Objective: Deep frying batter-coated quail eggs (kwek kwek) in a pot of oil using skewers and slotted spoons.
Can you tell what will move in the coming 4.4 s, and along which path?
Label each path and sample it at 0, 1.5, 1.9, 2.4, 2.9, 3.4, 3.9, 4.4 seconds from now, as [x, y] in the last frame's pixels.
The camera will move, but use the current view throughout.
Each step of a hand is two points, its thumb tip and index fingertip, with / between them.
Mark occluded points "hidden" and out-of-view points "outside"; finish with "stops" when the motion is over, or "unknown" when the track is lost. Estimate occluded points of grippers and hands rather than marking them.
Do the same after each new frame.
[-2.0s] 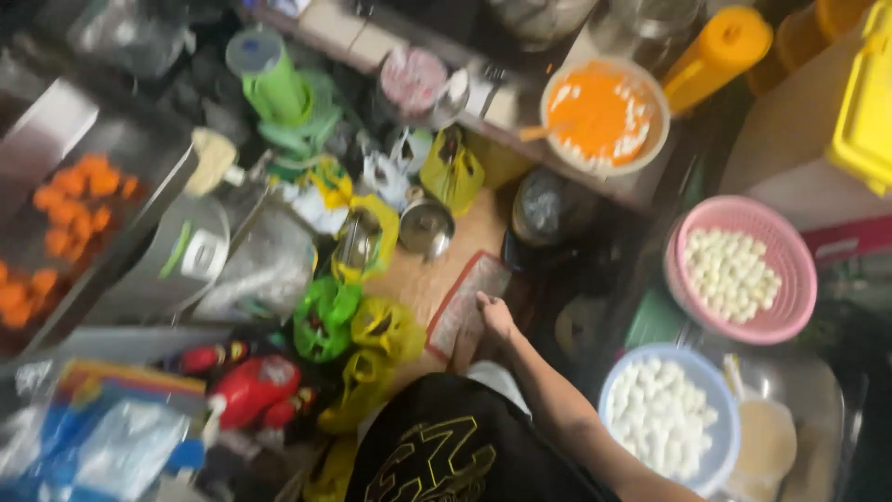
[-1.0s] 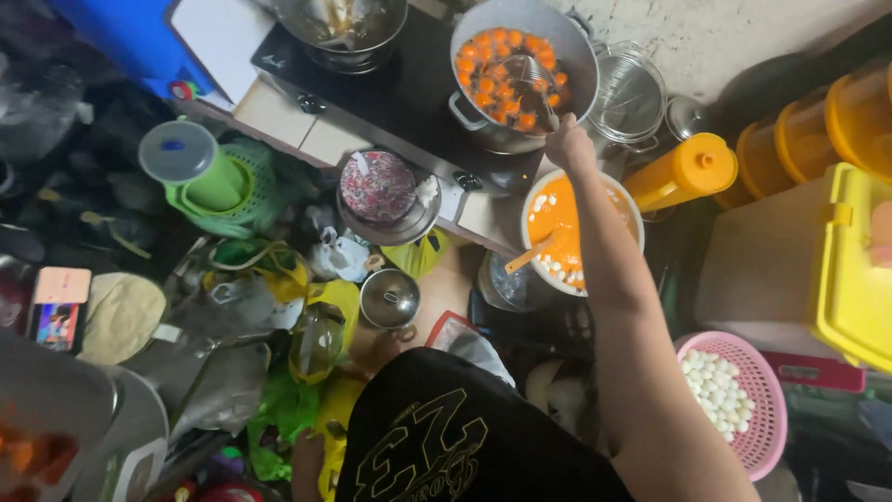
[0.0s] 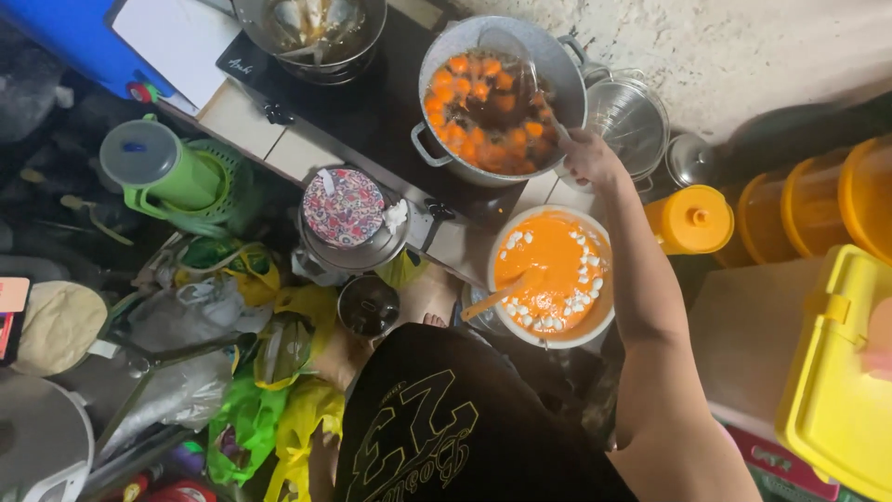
wire skimmer spoon: [534, 86] [457, 138] [460, 113] [558, 118] [493, 133] [488, 116] [566, 101] [498, 128]
batch of orange battered quail eggs: [481, 109] [444, 123] [445, 126] [475, 118] [453, 110] [457, 120] [470, 122] [456, 114]
left hand: [335, 427]/[325, 419] [275, 433]/[272, 423] [274, 438]/[273, 432] [307, 430]/[303, 419] [312, 440]/[308, 434] [294, 441]/[292, 435] [312, 456]/[317, 430] [312, 431]/[302, 435]
right hand: [560, 140]/[555, 148] [498, 183]/[490, 187] [514, 181]/[511, 177] [586, 158]/[586, 169] [528, 188]/[527, 197] [539, 164]/[547, 186] [591, 157]/[597, 161] [531, 187]/[525, 188]

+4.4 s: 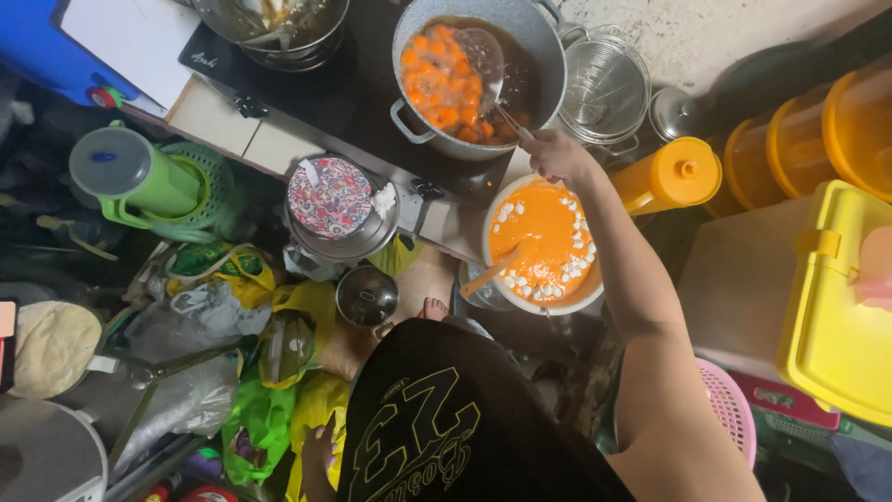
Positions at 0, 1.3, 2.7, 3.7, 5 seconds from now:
wire skimmer spoon: [492, 92] [531, 111] [522, 103] [537, 50] [495, 85]
batch of orange battered quail eggs: [446, 84] [453, 89] [469, 79] [479, 86] [445, 94]
left hand: [332, 419]/[323, 424] [331, 437]/[324, 424] [339, 427]/[330, 418] [342, 425]/[335, 415] [303, 433]/[299, 427]
right hand: [529, 152]/[522, 154] [573, 142]/[587, 160] [581, 145]/[552, 133] [590, 102]/[578, 104] [522, 134]/[520, 148]

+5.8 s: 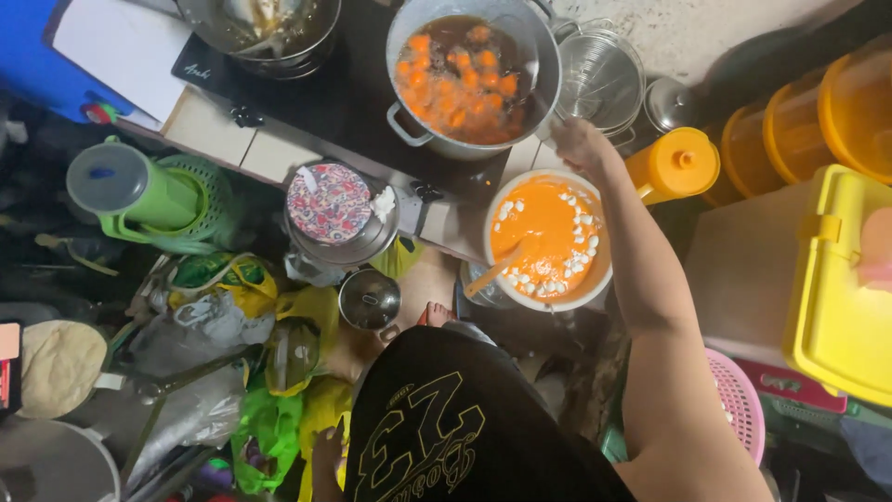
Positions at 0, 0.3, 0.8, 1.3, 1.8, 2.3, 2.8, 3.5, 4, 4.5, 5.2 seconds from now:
wire skimmer spoon: [535, 92] [489, 101] [505, 80] [539, 53] [541, 95] [477, 112] [510, 89] [542, 45] [532, 40] [499, 79] [555, 77]
right hand: [557, 124]/[553, 144] [519, 144]/[511, 148] [555, 120]/[557, 138] [585, 96]/[590, 105] [583, 122]/[593, 136] [511, 141]/[509, 150] [561, 123]/[560, 134] [590, 95]/[591, 97] [557, 88]/[563, 83] [529, 120]/[526, 133] [577, 104]/[582, 107]

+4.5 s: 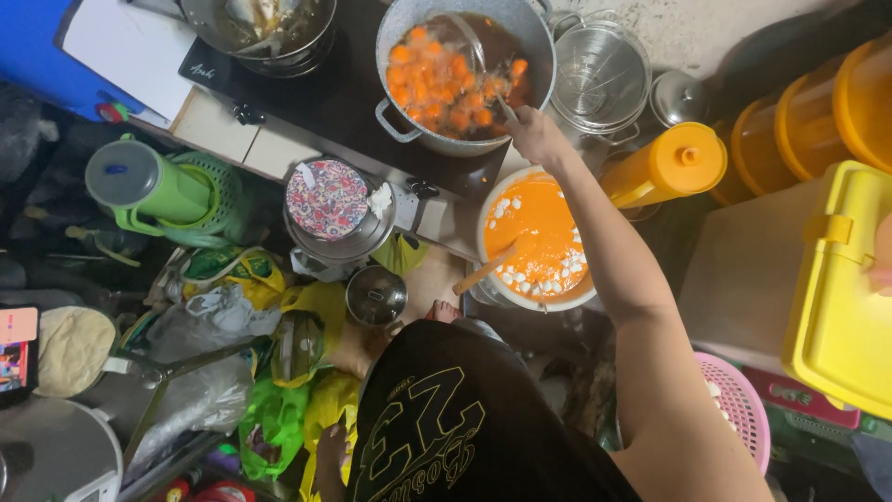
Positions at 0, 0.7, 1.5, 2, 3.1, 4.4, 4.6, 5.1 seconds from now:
wire skimmer spoon: [482, 75] [539, 73] [451, 121] [500, 96] [483, 105] [464, 112] [475, 115] [476, 113]
batch of orange battered quail eggs: [440, 81] [443, 92] [412, 82] [435, 67] [456, 68] [494, 77] stops
left hand: [344, 425]/[339, 423] [330, 429]/[328, 418] [302, 420]/[300, 416] [331, 419]/[327, 416] [369, 428]/[362, 425] [333, 411]/[329, 401] [327, 413]/[325, 409] [328, 420]/[325, 418]
right hand: [512, 117]/[511, 130] [560, 100]/[569, 103] [491, 145]/[494, 168] [540, 116]/[542, 135] [538, 116]/[540, 136] [469, 147]/[467, 150] [462, 147]/[468, 147] [442, 152]/[444, 155]

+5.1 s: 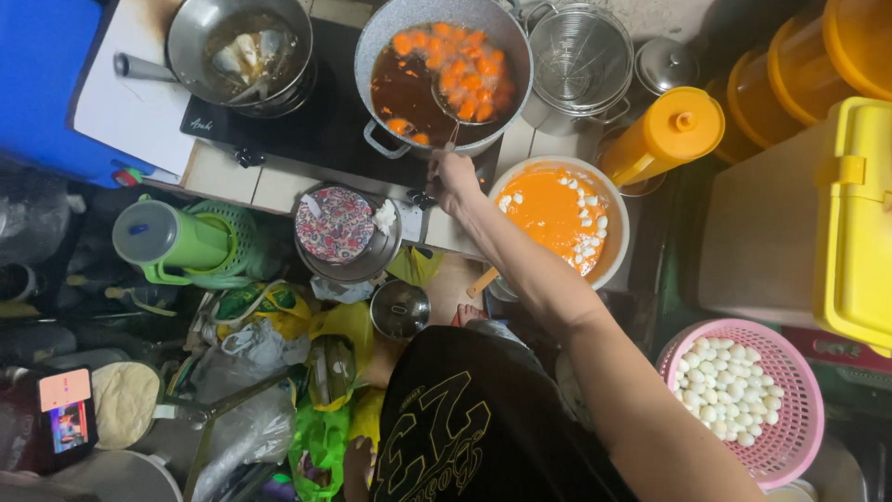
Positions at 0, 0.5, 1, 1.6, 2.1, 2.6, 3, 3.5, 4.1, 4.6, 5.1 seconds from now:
wire skimmer spoon: [460, 114] [463, 110] [460, 92] [463, 102] [451, 111] [455, 120] [454, 110] [480, 111] [447, 123] [454, 120] [453, 113]
batch of orange battered quail eggs: [468, 75] [465, 74] [456, 64] [453, 69] [442, 78] [443, 84] [445, 74] [469, 79] [440, 92] [445, 90] [445, 81]
left hand: [370, 437]/[367, 435] [369, 433]/[367, 429] [375, 435]/[372, 432] [372, 439]/[369, 439] [362, 427]/[358, 426] [372, 440]/[368, 437] [393, 451]/[388, 437] [370, 440]/[364, 432] [366, 483]/[376, 478] [388, 442]/[393, 439] [264, 386]/[260, 386]
right hand: [434, 158]/[436, 160] [447, 150]/[449, 151] [458, 133]/[457, 137] [482, 162]/[478, 163] [480, 189]/[474, 186] [481, 203]/[477, 201] [474, 205]/[473, 200] [492, 209]/[497, 198] [474, 197]/[467, 193] [476, 188]/[470, 186] [478, 188]/[474, 186]

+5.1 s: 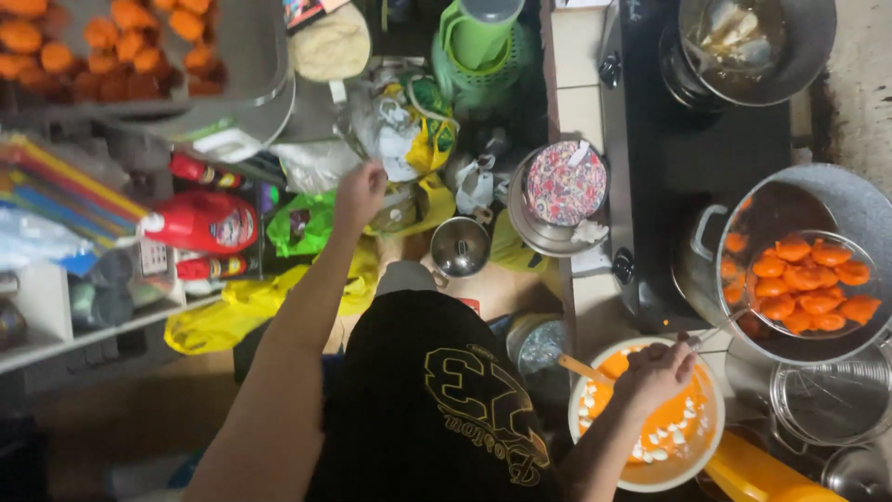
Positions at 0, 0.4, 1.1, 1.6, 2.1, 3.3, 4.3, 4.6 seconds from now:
wire skimmer spoon: [769, 300] [759, 287] [757, 270] [753, 268] [756, 268] [770, 295] [789, 303] [798, 300]
batch of orange battered quail eggs: [811, 284] [803, 271] [789, 257] [786, 252] [790, 251] [808, 277] [823, 283] [830, 278]
left hand: [383, 178]/[380, 173] [362, 12]/[368, 37] outside/[361, 15] outside/[362, 12] outside/[361, 15] [425, 138]/[420, 145] [384, 324]/[376, 314] [371, 317]/[355, 307]
right hand: [685, 344]/[683, 336] [678, 335]/[676, 318] [681, 319]/[677, 311] [678, 315]/[676, 305] [682, 315]/[679, 305] [684, 330]/[685, 316] [722, 343]/[716, 339] [728, 341]/[727, 350]

